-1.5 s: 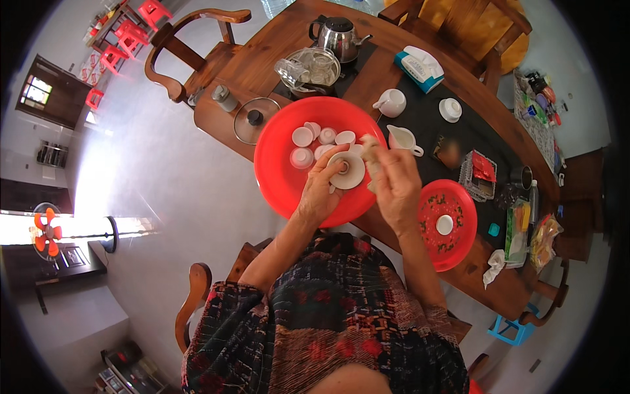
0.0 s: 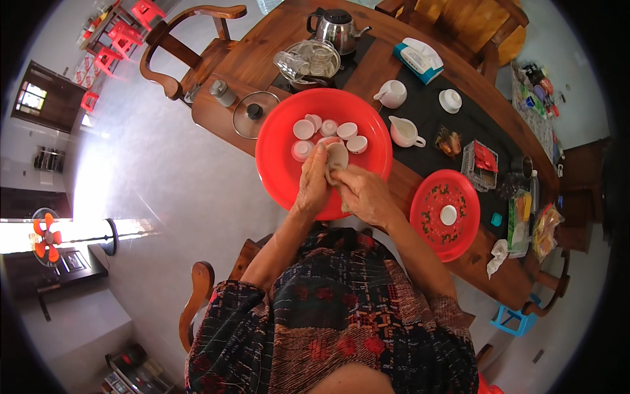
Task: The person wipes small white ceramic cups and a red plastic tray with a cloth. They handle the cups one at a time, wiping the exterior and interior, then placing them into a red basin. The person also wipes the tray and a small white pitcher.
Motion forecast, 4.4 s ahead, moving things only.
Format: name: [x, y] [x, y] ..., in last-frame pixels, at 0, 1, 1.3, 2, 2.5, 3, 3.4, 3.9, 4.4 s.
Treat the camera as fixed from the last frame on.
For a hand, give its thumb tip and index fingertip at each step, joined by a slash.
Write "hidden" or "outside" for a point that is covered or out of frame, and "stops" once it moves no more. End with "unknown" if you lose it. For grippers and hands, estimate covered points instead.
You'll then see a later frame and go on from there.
beige cloth: [337, 175] [354, 182] [370, 177] [353, 164] [355, 164] [357, 165] [357, 165] [357, 165] [350, 165]
white ceramic funnel-shaped tea strainer: [334, 157] [325, 178] [331, 156] [319, 151] [335, 151] [451, 194] [447, 213] stops
small white ceramic cup: hidden [336, 169] [336, 169] [336, 169] [336, 169] [336, 169] [336, 169] [332, 170] [314, 156]
left hand: [317, 145]/[337, 141] [329, 172]/[326, 168] [336, 154]/[342, 159] [319, 149]/[330, 145] [331, 153]/[338, 148] [328, 174]/[328, 157] [322, 182]/[323, 156] [328, 177]/[320, 163] [318, 153]/[318, 149]
right hand: [340, 189]/[331, 177] [364, 185]/[359, 173] [379, 177]/[373, 162] [353, 166]/[354, 161] [343, 165]/[351, 141] [453, 201]/[457, 191] [451, 218]/[454, 213] [427, 186]/[436, 177] [355, 168]/[355, 155]

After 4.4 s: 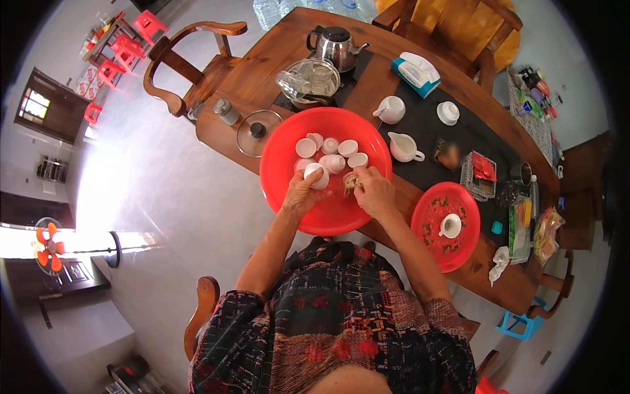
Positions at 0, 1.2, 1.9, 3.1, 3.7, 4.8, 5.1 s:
beige cloth: [351, 182] [317, 180] [327, 186] [332, 192] [325, 171] [327, 174] [324, 189]
small white ceramic cup: [316, 176] hidden [307, 166] [306, 177] hidden [317, 183] [310, 173]
left hand: [320, 171]/[320, 167] [313, 169]/[329, 161] [301, 170]/[305, 171] [307, 163]/[313, 163] [310, 162]/[333, 160] [305, 165]/[326, 168] [299, 162]/[317, 168]
right hand: [356, 185]/[356, 172] [334, 193]/[329, 180] [330, 195]/[330, 183] [329, 201]/[328, 187] [326, 180]/[326, 167] [335, 187]/[325, 173] [330, 198]/[327, 183]

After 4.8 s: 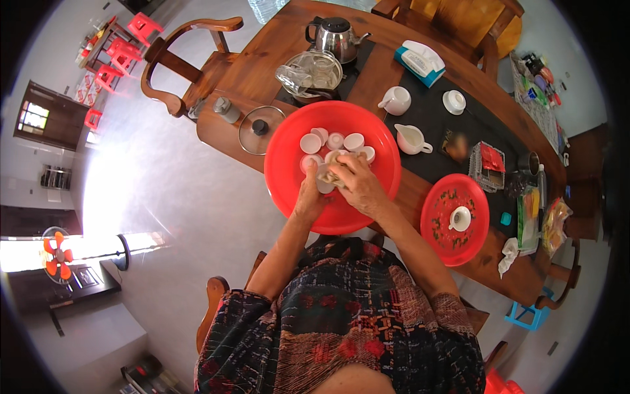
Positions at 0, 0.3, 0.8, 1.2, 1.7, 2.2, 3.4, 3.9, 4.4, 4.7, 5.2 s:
beige cloth: [334, 169] [331, 185] [320, 188] [328, 160] [334, 189] [332, 148] [353, 185] [353, 185] [353, 185] [345, 178] [338, 188]
small white ceramic cup: [324, 181] [316, 173] [315, 173] [330, 183] [313, 163] [334, 173] [396, 167] [459, 220] stops
left hand: [310, 161]/[332, 163] [304, 159]/[323, 163] [299, 169]/[315, 164] [318, 164]/[330, 154] [302, 153]/[315, 153] [325, 158]/[343, 154] [336, 168]/[334, 156] [345, 185]/[340, 178] [328, 179]/[319, 170] [312, 172]/[307, 153] [319, 177]/[306, 165]
right hand: [342, 183]/[331, 169] [337, 194]/[334, 179] [327, 197]/[319, 180] [335, 163]/[332, 147] [343, 199]/[340, 180] [340, 158]/[339, 139] [411, 181]/[416, 162] [464, 228]/[472, 221] [430, 194]/[432, 188] [340, 203]/[337, 190] [343, 192]/[340, 181]

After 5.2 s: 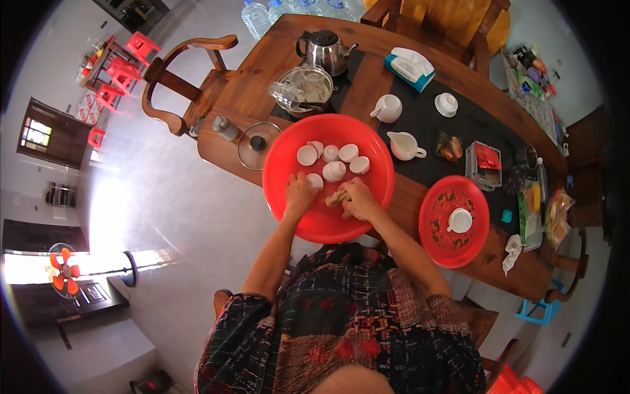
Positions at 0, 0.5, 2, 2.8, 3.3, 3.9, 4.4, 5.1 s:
beige cloth: [337, 198] [346, 181] [339, 197] [333, 168] [334, 174] [342, 204] [341, 174] [331, 188]
small white ceramic cup: [314, 182] [330, 178] [313, 169] [325, 165] [322, 168] [308, 176] [325, 187] [315, 185]
left hand: [318, 189]/[305, 177] [342, 187]/[330, 164] [304, 172]/[307, 172] [325, 175]/[329, 175] [319, 176]/[321, 176] [298, 175]/[300, 172] [315, 169]/[330, 167] [316, 170]/[334, 171]
right hand: [342, 202]/[338, 191] [341, 177]/[337, 168] [340, 205]/[337, 193] [326, 168]/[331, 155] [333, 181]/[333, 167] [339, 215]/[336, 204] [332, 179]/[334, 163] [330, 186]/[330, 176]

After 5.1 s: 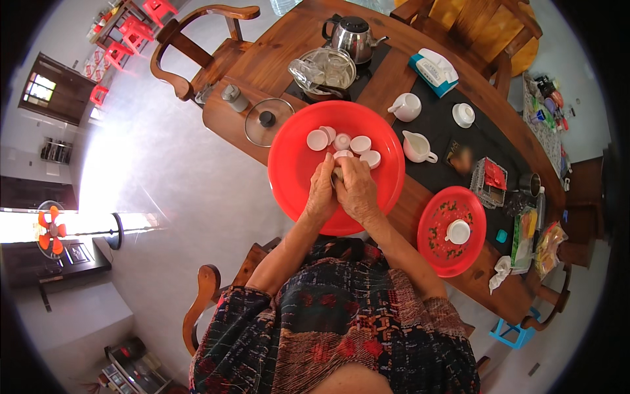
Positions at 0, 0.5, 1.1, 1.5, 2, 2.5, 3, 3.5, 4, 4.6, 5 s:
beige cloth: [337, 176] [344, 186] [339, 192] [335, 204] [332, 182] [336, 190] [342, 192] [342, 192] [342, 192] [342, 192] [333, 202]
small white ceramic cup: [322, 171] [314, 168] [329, 179] [331, 181] [330, 184] [328, 178] [326, 171] [379, 179] [458, 230] stops
left hand: [326, 156]/[344, 161] [306, 151]/[315, 160] [322, 162]/[332, 168] [319, 166]/[333, 174] [322, 160]/[342, 167] [329, 164]/[345, 177] [310, 152]/[338, 152] [331, 163]/[341, 162] [341, 191]/[338, 183] [336, 188]/[325, 177] [345, 170]/[343, 149]
right hand: [338, 175]/[339, 164] [335, 191]/[339, 183] [344, 177]/[343, 174] [330, 200]/[328, 193] [338, 176]/[337, 170] [339, 177]/[336, 173] [352, 178]/[352, 170] [391, 188]/[397, 173] [463, 236]/[473, 232] [437, 204]/[440, 202] [343, 197]/[344, 192]

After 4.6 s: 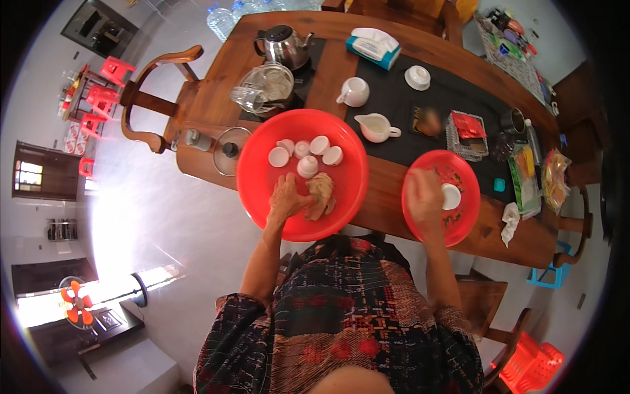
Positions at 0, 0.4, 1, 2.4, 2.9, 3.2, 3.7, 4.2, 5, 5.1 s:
beige cloth: [320, 195] [316, 206] [318, 190] [314, 174] [319, 170] [322, 168] [325, 187] [311, 182] [308, 193] [310, 204]
small white ceramic cup: [308, 166] [310, 164] [287, 166] [302, 163] [305, 170] [307, 175] [280, 172] [294, 177] [291, 187] [293, 187]
left hand: [311, 192]/[299, 185] [316, 173]/[308, 154] [294, 170]/[287, 157] [308, 176]/[309, 170] [318, 189]/[318, 182] [311, 183]/[315, 183] [273, 173]/[276, 171] [289, 175]/[293, 172] [276, 174]/[288, 173] [279, 174]/[292, 175]
right hand: [409, 177]/[412, 174] [320, 199]/[320, 194] [311, 190]/[308, 183] [311, 176]/[305, 164] [309, 180]/[305, 169] [319, 158]/[312, 153] [325, 194]/[323, 182] [306, 189]/[300, 174] [302, 196]/[294, 188] [305, 203]/[296, 195]

